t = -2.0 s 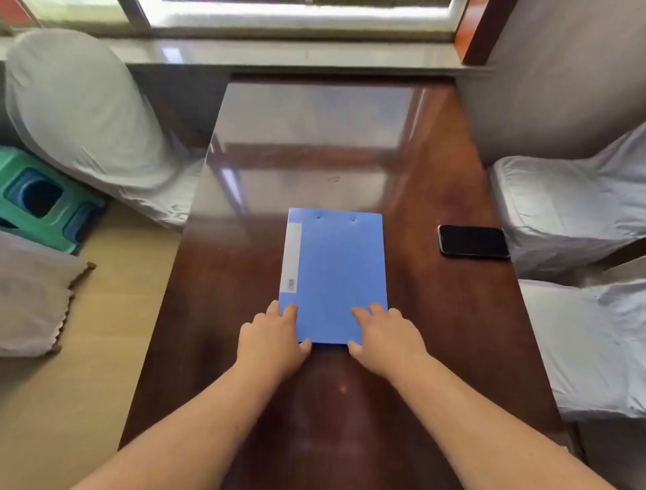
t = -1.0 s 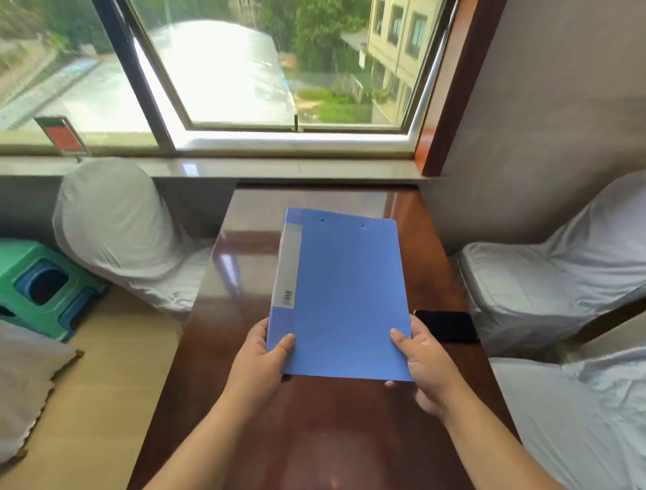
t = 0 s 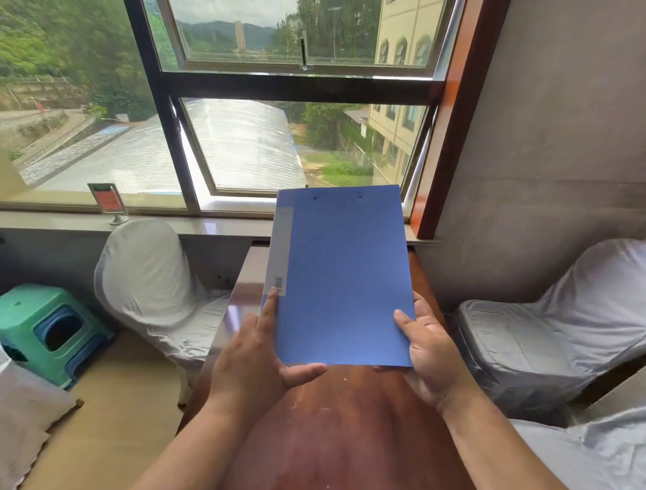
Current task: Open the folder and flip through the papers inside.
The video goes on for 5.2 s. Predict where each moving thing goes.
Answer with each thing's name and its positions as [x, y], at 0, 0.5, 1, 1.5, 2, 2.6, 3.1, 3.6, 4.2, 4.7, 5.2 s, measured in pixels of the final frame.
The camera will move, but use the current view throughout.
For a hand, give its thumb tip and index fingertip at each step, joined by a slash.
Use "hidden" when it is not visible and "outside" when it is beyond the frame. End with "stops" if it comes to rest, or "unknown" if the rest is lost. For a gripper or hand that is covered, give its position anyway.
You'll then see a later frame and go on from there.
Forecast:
blue folder: [341, 276] [347, 279] [346, 275] [291, 262] [307, 262] [290, 264] [298, 268] [301, 265] [286, 261] [308, 265] [300, 265]
clipped drink menu pages: hidden hidden [357, 281] [366, 269] [374, 273] [351, 264] [342, 264] [323, 264] [316, 259] [328, 256] [318, 264]
left hand: [329, 368]/[273, 283] [331, 378]/[278, 282] [278, 327]/[264, 311] [236, 303]/[237, 326] [220, 291]/[127, 264] [385, 344]/[368, 321] [287, 290]/[282, 297] [234, 318]/[220, 335] [381, 334]/[361, 321] [251, 283]/[259, 300] [244, 319]/[243, 299]
right hand: [396, 310]/[388, 288] [399, 317]/[391, 292] [397, 311]/[390, 293] [417, 307]/[406, 288] [418, 308]/[408, 295] [408, 303]/[389, 291] [430, 300]/[413, 286] [429, 298]/[411, 285] [418, 296]/[396, 286] [439, 295]/[417, 284] [432, 296]/[410, 285]

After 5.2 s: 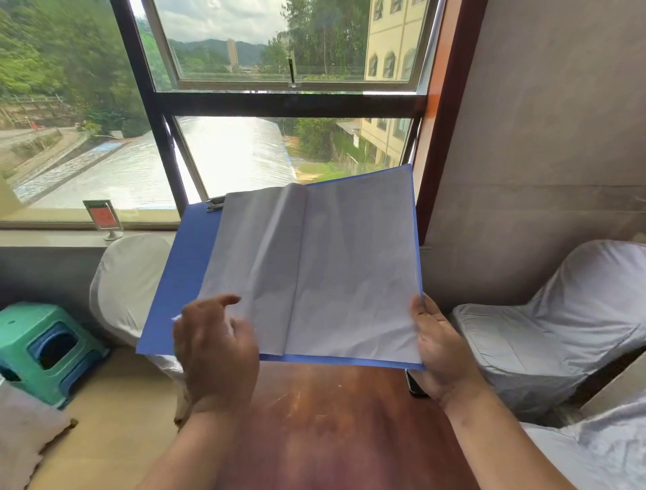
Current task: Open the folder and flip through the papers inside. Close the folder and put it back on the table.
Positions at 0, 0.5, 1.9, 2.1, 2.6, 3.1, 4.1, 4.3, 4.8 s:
blue folder: [290, 273] [281, 273] [297, 268] [294, 264] [333, 257] [337, 266] outside outside outside
clipped drink menu pages: [305, 271] [302, 269] [314, 262] [311, 259] [388, 266] hidden hidden hidden hidden
left hand: [235, 325]/[234, 307] [363, 331]/[348, 322] [228, 325]/[224, 338] [223, 321]/[221, 334] [313, 363]/[290, 294] [281, 312]/[273, 299] outside outside outside
right hand: [413, 298]/[393, 288] [405, 298]/[385, 289] [427, 292]/[404, 280] [422, 289]/[400, 279] [398, 292]/[380, 285] [397, 293]/[383, 280] outside outside outside

